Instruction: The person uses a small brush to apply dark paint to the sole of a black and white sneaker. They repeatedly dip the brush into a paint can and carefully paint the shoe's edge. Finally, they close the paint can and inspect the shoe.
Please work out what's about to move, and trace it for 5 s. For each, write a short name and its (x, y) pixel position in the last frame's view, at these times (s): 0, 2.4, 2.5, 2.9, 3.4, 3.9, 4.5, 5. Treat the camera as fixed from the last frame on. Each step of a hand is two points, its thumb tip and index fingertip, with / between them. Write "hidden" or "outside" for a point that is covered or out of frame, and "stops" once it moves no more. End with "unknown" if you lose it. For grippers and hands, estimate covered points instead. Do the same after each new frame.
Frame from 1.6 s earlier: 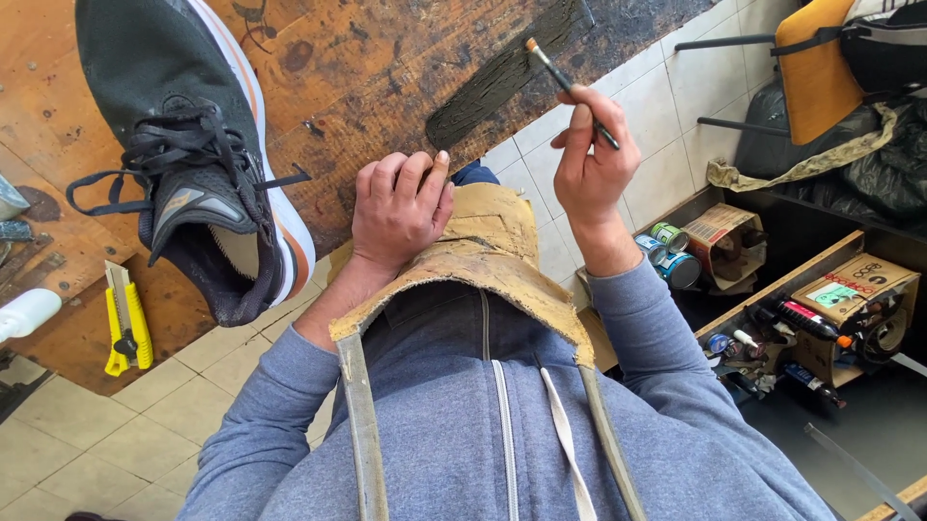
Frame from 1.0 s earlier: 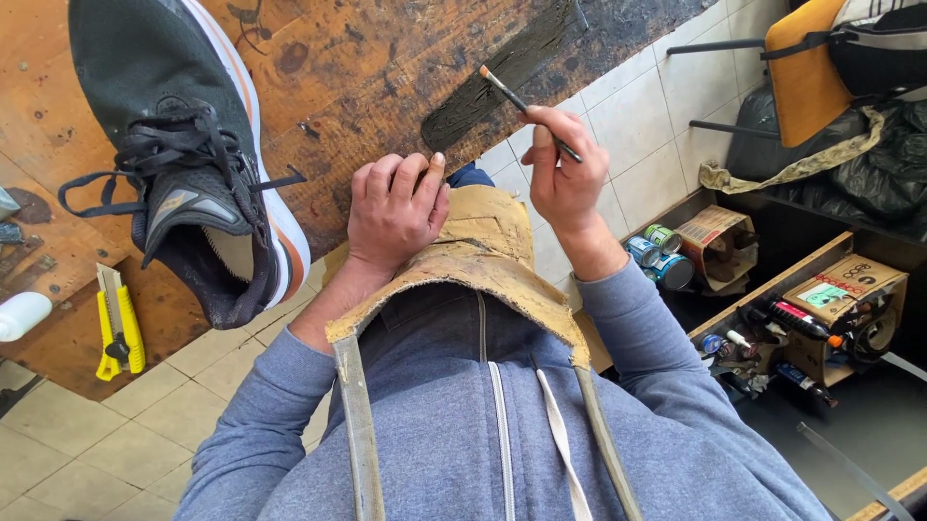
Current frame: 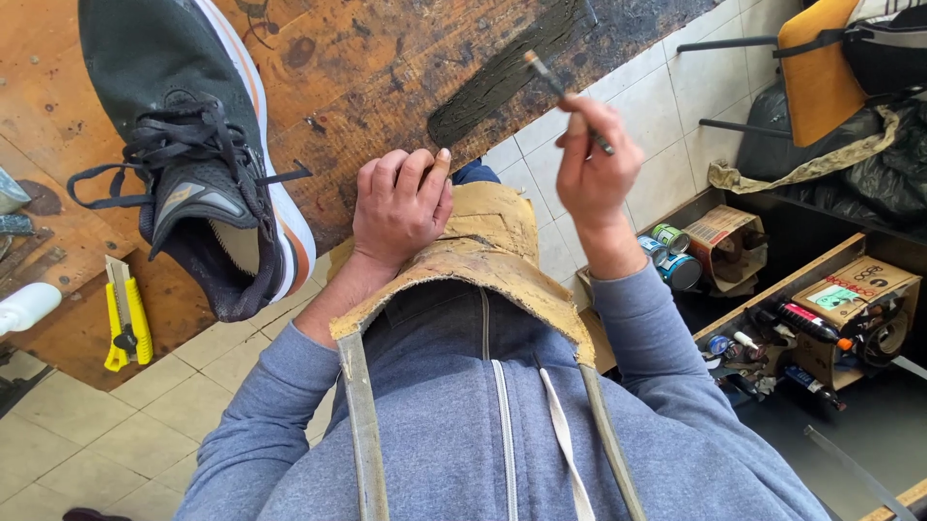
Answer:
small dark-handled paintbrush: (568, 101) hidden hidden (643, 113) (566, 116) (594, 103) (574, 89) (589, 64)

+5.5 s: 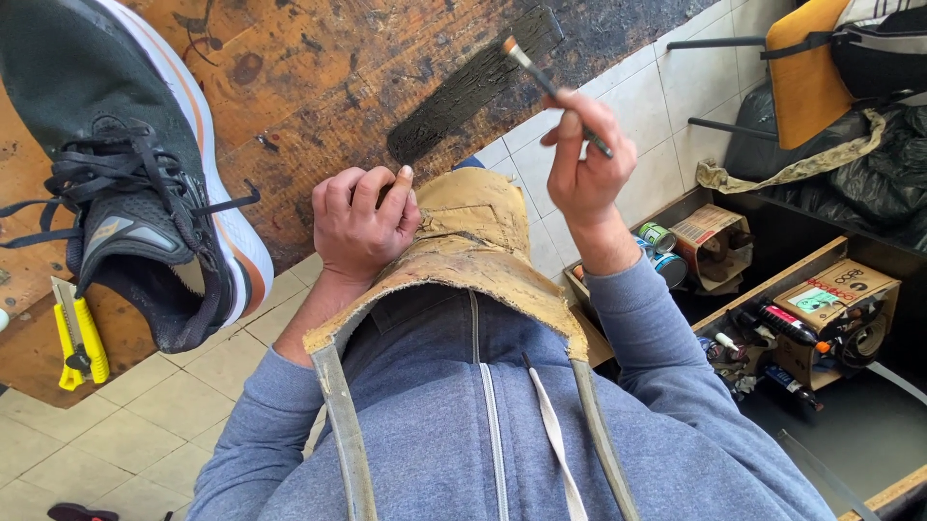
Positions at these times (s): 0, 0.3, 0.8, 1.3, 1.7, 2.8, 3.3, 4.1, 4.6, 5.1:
small dark-handled paintbrush: (558, 97) (576, 79) (581, 110) (693, 72) hidden hidden (597, 61) (566, 61) (598, 56) (610, 53)
right hand: (566, 115)/(555, 100) (581, 102)/(569, 85) (588, 125)/(574, 112) (720, 92)/(701, 72) outside outside (610, 70)/(598, 55) (580, 69)/(563, 61) (610, 66)/(595, 52) (625, 65)/(609, 50)

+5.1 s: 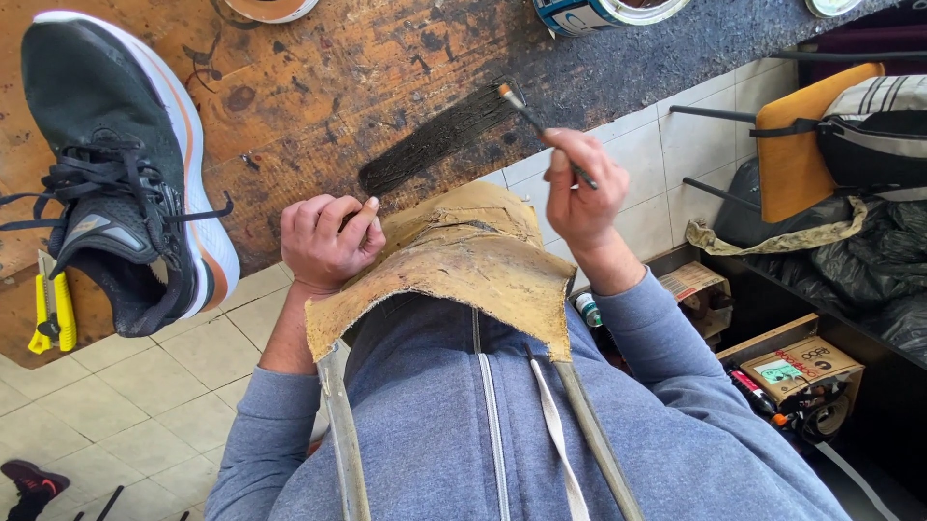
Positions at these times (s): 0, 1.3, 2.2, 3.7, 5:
small dark-handled paintbrush: (547, 136) (640, 136) hidden (553, 158) (549, 148)
right hand: (559, 148)/(547, 133) (658, 149)/(642, 136) unknown

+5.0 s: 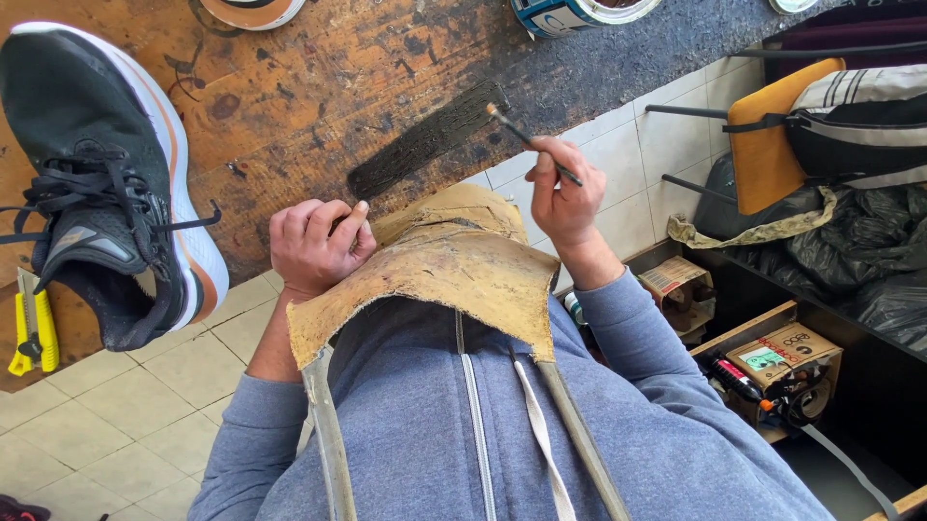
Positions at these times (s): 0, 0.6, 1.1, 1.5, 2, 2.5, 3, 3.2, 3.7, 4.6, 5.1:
small dark-handled paintbrush: (535, 145) (534, 143) (528, 138) (502, 164) (417, 213) (427, 174) (585, 157) (629, 160) (720, 189) outside outside
round metal can lid: (792, 3) (792, 3) (792, 3) (792, 3) (792, 3) (792, 3) (792, 3) (792, 3) (792, 3) outside outside
left hand: (360, 218)/(362, 207) (360, 219)/(362, 207) (361, 221)/(364, 207) (359, 218)/(361, 212) (354, 220)/(357, 212) (353, 227)/(352, 214) (361, 234)/(358, 218) (363, 241)/(362, 216) (360, 256)/(359, 228) (544, 210)/(535, 207) (590, 190)/(571, 191)
right hand: (544, 153)/(535, 144) (544, 150)/(533, 138) (538, 148)/(526, 138) (511, 169)/(498, 164) (423, 217)/(411, 212) (438, 182)/(424, 174) (606, 168)/(588, 157) (655, 173)/(634, 159) (743, 179)/(708, 185) outside outside

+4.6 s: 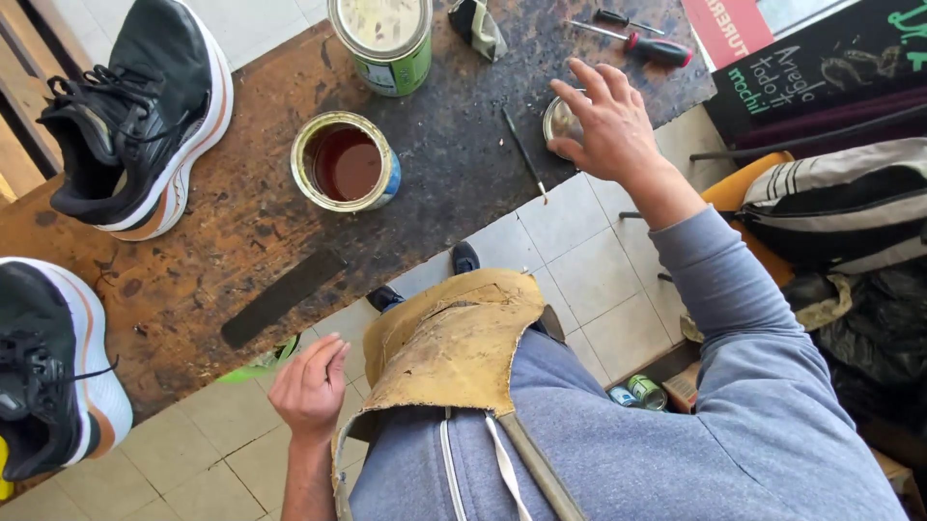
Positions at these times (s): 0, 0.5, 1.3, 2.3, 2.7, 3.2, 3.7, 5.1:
round metal can lid: (566, 126) (597, 116) (328, 159) (353, 171) (360, 174) (340, 162) stops
black sneaker with white and orange sole: (51, 369) (51, 369) (51, 369) (51, 369) (51, 369) (51, 369) (53, 345) (84, 381)
left hand: (348, 345)/(339, 343) (383, 325)/(376, 326) (391, 343)/(379, 331) (400, 203)/(363, 122) (411, 248)/(362, 124) (279, 330)/(224, 282) outside outside
right hand: (551, 146)/(554, 86) (584, 150)/(592, 79) (364, 202)/(349, 114) (370, 131)/(355, 113) (370, 134)/(357, 119) (394, 132)/(381, 123) (222, 362)/(222, 359) outside

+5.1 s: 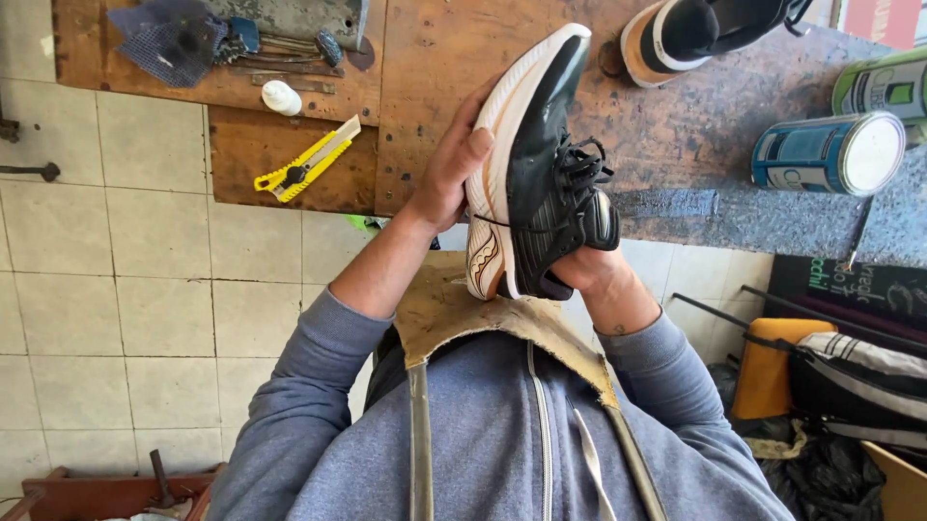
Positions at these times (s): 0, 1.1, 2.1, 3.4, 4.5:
black sneaker with white and orange sole: (533, 166) (532, 183) (511, 189) (505, 192) (513, 189)
left hand: (480, 138)/(505, 81) (489, 161)/(503, 107) (468, 161)/(475, 117) (453, 168)/(463, 123) (454, 174)/(476, 121)
right hand: (519, 202)/(503, 175) (570, 198)/(536, 180) (516, 251)/(517, 220) (510, 252)/(516, 241) (562, 240)/(537, 204)

